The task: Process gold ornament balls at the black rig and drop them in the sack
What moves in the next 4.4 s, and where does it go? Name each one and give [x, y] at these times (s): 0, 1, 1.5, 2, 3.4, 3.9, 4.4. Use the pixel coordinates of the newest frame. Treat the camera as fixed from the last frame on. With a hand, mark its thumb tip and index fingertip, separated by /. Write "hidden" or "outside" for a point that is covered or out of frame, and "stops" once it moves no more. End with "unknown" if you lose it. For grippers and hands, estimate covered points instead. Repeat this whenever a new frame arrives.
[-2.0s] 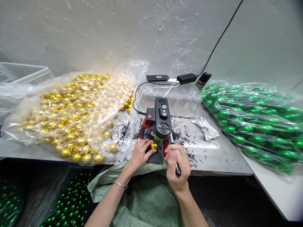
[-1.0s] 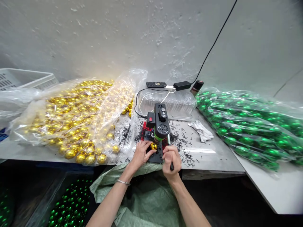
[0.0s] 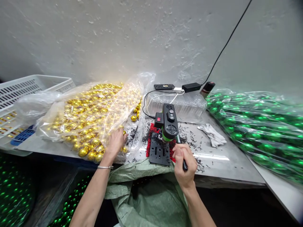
gold ornament ball: [123, 133] [151, 144] [156, 146] [159, 149] [161, 148] [156, 192] hidden
left hand: [127, 135]/[126, 135] [152, 142]/[152, 139] [158, 146]/[156, 141] [161, 151]/[161, 146] [164, 151]/[161, 144] [141, 128]/[141, 125] [139, 117]/[138, 118]

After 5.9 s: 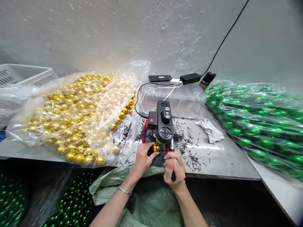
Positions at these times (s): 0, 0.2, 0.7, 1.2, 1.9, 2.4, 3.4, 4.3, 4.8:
drill press lever with black grip: [173, 165] [173, 166] [174, 165] [180, 164] [182, 165] [180, 165] [172, 165] [178, 165] [181, 165]
gold ornament ball: [156, 148] [156, 148] [156, 147] [150, 204] hidden hidden hidden hidden hidden
gold ornament ball: [114, 127] [114, 127] [114, 127] [114, 127] [127, 127] [149, 145] [156, 147] [141, 185] hidden
gold ornament ball: hidden hidden hidden hidden hidden [113, 133] [113, 133] [127, 137] [135, 140]
left hand: [158, 151]/[155, 144] [158, 151]/[155, 144] [157, 149]/[155, 142] [146, 159]/[142, 144] [130, 126]/[132, 124] [153, 145]/[152, 141] [157, 150]/[156, 144] [123, 136]/[124, 130] [137, 136]/[138, 132]
right hand: [169, 162]/[164, 166] [170, 164]/[164, 167] [171, 160]/[166, 167] [176, 153]/[168, 157] [178, 154]/[170, 156] [175, 156]/[169, 157] [170, 163]/[164, 166] [174, 157]/[169, 167] [176, 156]/[170, 165]

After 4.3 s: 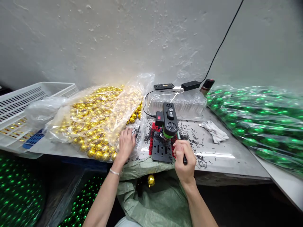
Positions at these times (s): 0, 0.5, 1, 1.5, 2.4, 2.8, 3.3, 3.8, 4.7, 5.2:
drill press lever with black grip: [183, 153] [185, 153] [185, 153] [184, 153] [178, 158] [176, 157] [186, 152] [183, 154] stops
gold ornament ball: [138, 135] [145, 137] [160, 145] [160, 147] [163, 146] [163, 145] [162, 158] hidden hidden hidden
gold ornament ball: hidden hidden hidden hidden hidden hidden hidden hidden [151, 156] [103, 137]
left hand: [134, 136]/[134, 132] [146, 135]/[146, 132] [162, 148]/[160, 141] [162, 151]/[161, 144] [166, 151]/[164, 143] [166, 150]/[163, 143] [163, 161]/[160, 149] [139, 115]/[137, 114] [154, 157]/[154, 152] [100, 134]/[101, 136]
right hand: [179, 147]/[175, 155] [180, 146]/[176, 154] [181, 145]/[176, 153] [180, 147]/[175, 154] [176, 156]/[172, 160] [174, 156]/[170, 160] [181, 143]/[177, 150] [178, 148]/[175, 155] stops

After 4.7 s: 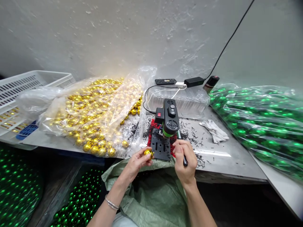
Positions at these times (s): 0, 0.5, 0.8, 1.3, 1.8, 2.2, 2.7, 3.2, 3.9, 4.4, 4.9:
drill press lever with black grip: [183, 154] [182, 155] [182, 154] [181, 154] [181, 155] [181, 156] [181, 156] [181, 155] [177, 156] [175, 155] [185, 153]
gold ornament ball: [148, 154] [98, 133] hidden hidden hidden hidden hidden hidden hidden hidden hidden
gold ornament ball: hidden hidden hidden hidden [131, 115] [145, 140] [150, 144] [159, 144] [161, 144] [161, 143] [159, 158]
left hand: [151, 155]/[152, 149] [96, 129]/[97, 131] unknown
right hand: [178, 147]/[173, 154] [178, 148]/[173, 155] [177, 148]/[172, 154] [178, 149]/[173, 155] [177, 149]/[172, 155] [178, 150]/[172, 156] [178, 149]/[172, 156] [177, 150]/[172, 155] [174, 153]/[169, 157] [173, 155]/[168, 158] [181, 144]/[175, 152]

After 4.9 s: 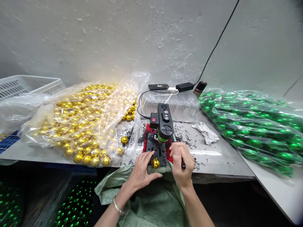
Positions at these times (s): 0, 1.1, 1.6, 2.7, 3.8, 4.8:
drill press lever with black grip: [180, 157] [177, 160] [173, 160] [176, 161] stops
gold ornament ball: [125, 140] [155, 147] [157, 147] hidden hidden hidden
gold ornament ball: [120, 151] [120, 151] [120, 151] hidden [136, 146] [154, 148]
left hand: [159, 169]/[155, 151] [157, 150]/[155, 144] [159, 151]/[157, 144] [122, 146]/[122, 145] [141, 145]/[135, 141] [156, 151]/[155, 145]
right hand: [176, 149]/[171, 157] [173, 153]/[169, 160] [170, 158]/[165, 162] [173, 154]/[168, 160] stops

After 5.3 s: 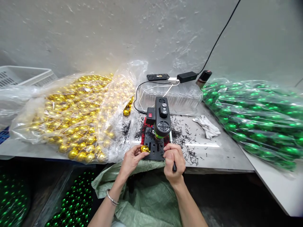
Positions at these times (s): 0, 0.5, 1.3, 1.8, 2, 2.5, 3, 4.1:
gold ornament ball: hidden hidden hidden [127, 112] [130, 117] [140, 138] [153, 144] [155, 143]
left hand: [148, 152]/[146, 147] [146, 151]/[144, 145] [124, 126]/[124, 124] [126, 115]/[127, 110] [130, 115]/[130, 112] [142, 138]/[142, 134] [155, 147]/[154, 140] [157, 147]/[156, 141]

